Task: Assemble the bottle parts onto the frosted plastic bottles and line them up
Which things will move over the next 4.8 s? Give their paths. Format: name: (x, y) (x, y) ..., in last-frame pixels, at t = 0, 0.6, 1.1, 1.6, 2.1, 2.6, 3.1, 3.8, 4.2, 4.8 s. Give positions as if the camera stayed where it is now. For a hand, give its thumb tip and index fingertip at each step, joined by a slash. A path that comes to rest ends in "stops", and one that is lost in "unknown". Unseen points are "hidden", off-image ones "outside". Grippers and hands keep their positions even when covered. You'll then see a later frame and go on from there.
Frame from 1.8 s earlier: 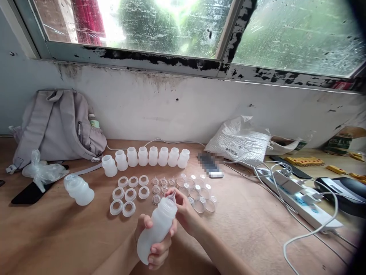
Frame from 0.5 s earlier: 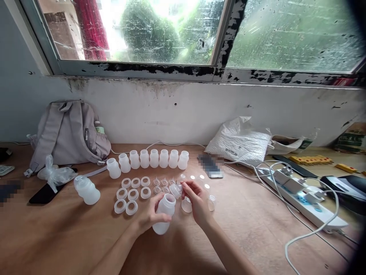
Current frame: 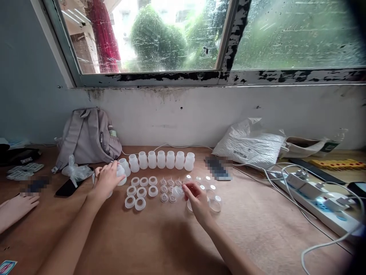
white screw ring: (178, 192) (171, 202) (169, 205) (165, 201) (162, 211) (155, 204) (153, 203) stops
clear silicone nipple: (182, 189) (174, 198) (172, 201) (169, 199) (168, 210) (173, 202) (179, 198) (180, 200) (180, 199) hidden
left hand: (123, 175)/(120, 167) (119, 174)/(115, 165) (120, 173)/(116, 164) (167, 207)/(168, 193) (164, 216)/(168, 207) (155, 211)/(159, 200) (156, 202)/(157, 192) (151, 196)/(154, 194) (149, 193)/(153, 190) (112, 181)/(91, 176)
right hand: (183, 185)/(182, 189) (174, 196)/(173, 200) (172, 199)/(171, 203) (173, 200)/(172, 200) (170, 214)/(168, 211) (176, 207)/(172, 202) (184, 204)/(177, 200) (189, 205)/(178, 192) (189, 205)/(179, 191) (179, 195)/(176, 188)

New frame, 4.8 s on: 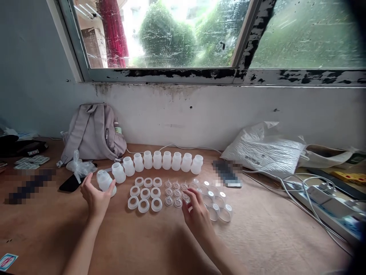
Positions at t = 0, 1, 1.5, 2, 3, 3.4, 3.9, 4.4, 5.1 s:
frosted plastic bottle: (108, 185) (175, 231) (179, 226) (187, 218) (169, 207) (169, 205) (176, 232) (166, 229) (173, 227)
white screw ring: (104, 179) (189, 209) (191, 206) (199, 201) (171, 190) (172, 196) (186, 211) (177, 204) (193, 198)
clear silicone nipple: (101, 175) (193, 201) (196, 198) (202, 194) (173, 182) (174, 191) (188, 207) (180, 197) (199, 195)
clear dome cap: (102, 176) (194, 200) (197, 197) (204, 193) (228, 190) stops
left hand: (116, 180)/(95, 173) (181, 217)/(190, 224) (181, 209)/(194, 221) (200, 219)/(198, 210) (176, 203)/(173, 197) (180, 216)/(175, 201) (185, 239)/(191, 228) (167, 220)/(182, 225) (175, 216)/(188, 214)
right hand: (186, 201)/(182, 192) (189, 195)/(189, 197) (193, 190)/(192, 194) (205, 182)/(203, 185) (223, 185)/(224, 183) (187, 202)/(187, 188) (179, 209)/(178, 209) (190, 200)/(188, 196) (203, 191)/(200, 191)

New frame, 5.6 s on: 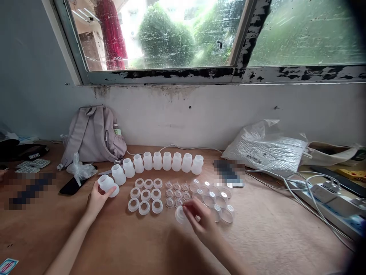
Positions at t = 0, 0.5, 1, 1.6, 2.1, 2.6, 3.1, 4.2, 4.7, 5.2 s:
white screw ring: (157, 206) (157, 206) (157, 206) (157, 206) (157, 206) (157, 206) (157, 206) (157, 206) (167, 217) (168, 220)
white screw ring: (181, 215) (172, 226) (169, 221) (128, 191) (126, 188) (124, 191) stops
clear silicone nipple: (185, 211) (174, 223) (173, 220) (175, 220) (171, 216) (169, 214) (169, 214) (168, 218) stops
left hand: (115, 186)/(107, 178) (118, 190)/(106, 179) (174, 229)/(174, 216) (131, 194)/(131, 183) (128, 192)/(129, 182) (126, 191)/(130, 182) (156, 192)/(163, 189) (160, 211)/(163, 202) (169, 223)/(173, 213) (171, 227)/(174, 218)
right hand: (184, 208)/(184, 211) (175, 223)/(176, 225) (178, 223)/(174, 224) (179, 222)/(174, 218) (175, 218)/(171, 212) (177, 216)/(172, 208) (191, 207)/(187, 202) (172, 222)/(170, 218) (179, 216)/(174, 211) (180, 216)/(174, 212)

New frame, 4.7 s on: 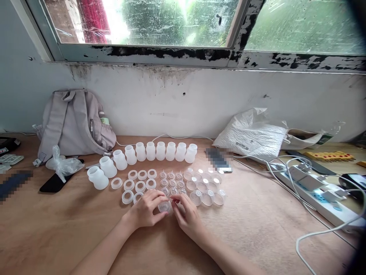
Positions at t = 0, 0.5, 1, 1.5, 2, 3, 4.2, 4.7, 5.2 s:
white screw ring: (164, 206) (165, 209) (166, 208) (171, 203) (170, 204) (168, 199) (169, 203) stops
clear silicone nipple: (165, 206) (166, 207) (167, 206) (170, 202) (170, 202) (168, 198) (169, 200) stops
left hand: (166, 212)/(169, 202) (167, 215)/(170, 207) (165, 204)/(167, 206) (167, 194)/(169, 195) (170, 199)/(171, 200) stops
right hand: (175, 204)/(171, 200) (176, 204)/(171, 201) (177, 206)/(171, 201) (173, 202)/(171, 200) (172, 198)/(170, 200) (171, 198)/(168, 197) (171, 197)/(164, 196) stops

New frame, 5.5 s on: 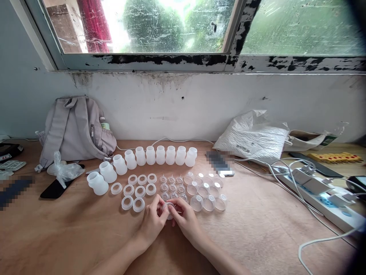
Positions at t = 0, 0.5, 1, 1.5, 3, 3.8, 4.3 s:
frosted plastic bottle: (98, 183) (98, 183) (98, 183) (98, 183) (98, 183) (113, 185) (163, 204)
white screw ring: (169, 210) (169, 204) (172, 209) (173, 210) (168, 202) (173, 196) (175, 198)
clear silicone nipple: (169, 208) (170, 204) (174, 208) (174, 209) (174, 201) (179, 198) (182, 198)
left hand: (168, 206)/(166, 210) (169, 208)/(168, 204) (168, 215)/(171, 209) (169, 217)/(173, 212) (150, 193)/(152, 189) (123, 187)/(113, 175) (168, 211)/(168, 194)
right hand: (169, 205)/(165, 205) (170, 204)/(168, 201) (174, 209)/(175, 208) (175, 211)/(177, 210) (177, 199)/(177, 205) (183, 197)/(182, 200) (186, 195)/(184, 198)

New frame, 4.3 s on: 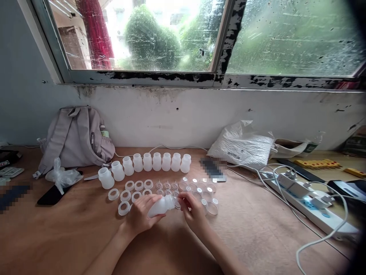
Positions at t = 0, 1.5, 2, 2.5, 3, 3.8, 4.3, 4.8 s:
frosted plastic bottle: (158, 207) (164, 222) (162, 210) (160, 210) (158, 212) (161, 213) (159, 210) (89, 191)
white screw ring: (170, 202) (174, 204) (170, 202) (170, 202) (169, 205) (170, 206) (165, 196) (85, 183)
clear silicone nipple: (176, 201) (177, 200) (174, 197) (177, 199) (175, 201) (176, 201) (168, 189) (83, 179)
clear dome cap: hidden hidden (191, 207) (179, 196) (174, 201) (175, 201) (167, 191) (83, 181)
left hand: (163, 214)/(163, 198) (175, 226)/(175, 218) (170, 217)/(165, 200) (164, 216)/(163, 199) (163, 218)/(163, 199) (165, 218)/(165, 200) (158, 215)/(158, 196) (96, 194)/(86, 187)
right hand: (180, 199)/(178, 201) (176, 212)/(170, 199) (190, 205)/(188, 199) (185, 195)/(182, 186) (179, 200)/(176, 194) (177, 202)/(175, 193) (183, 196)/(178, 189) (176, 204)/(173, 201)

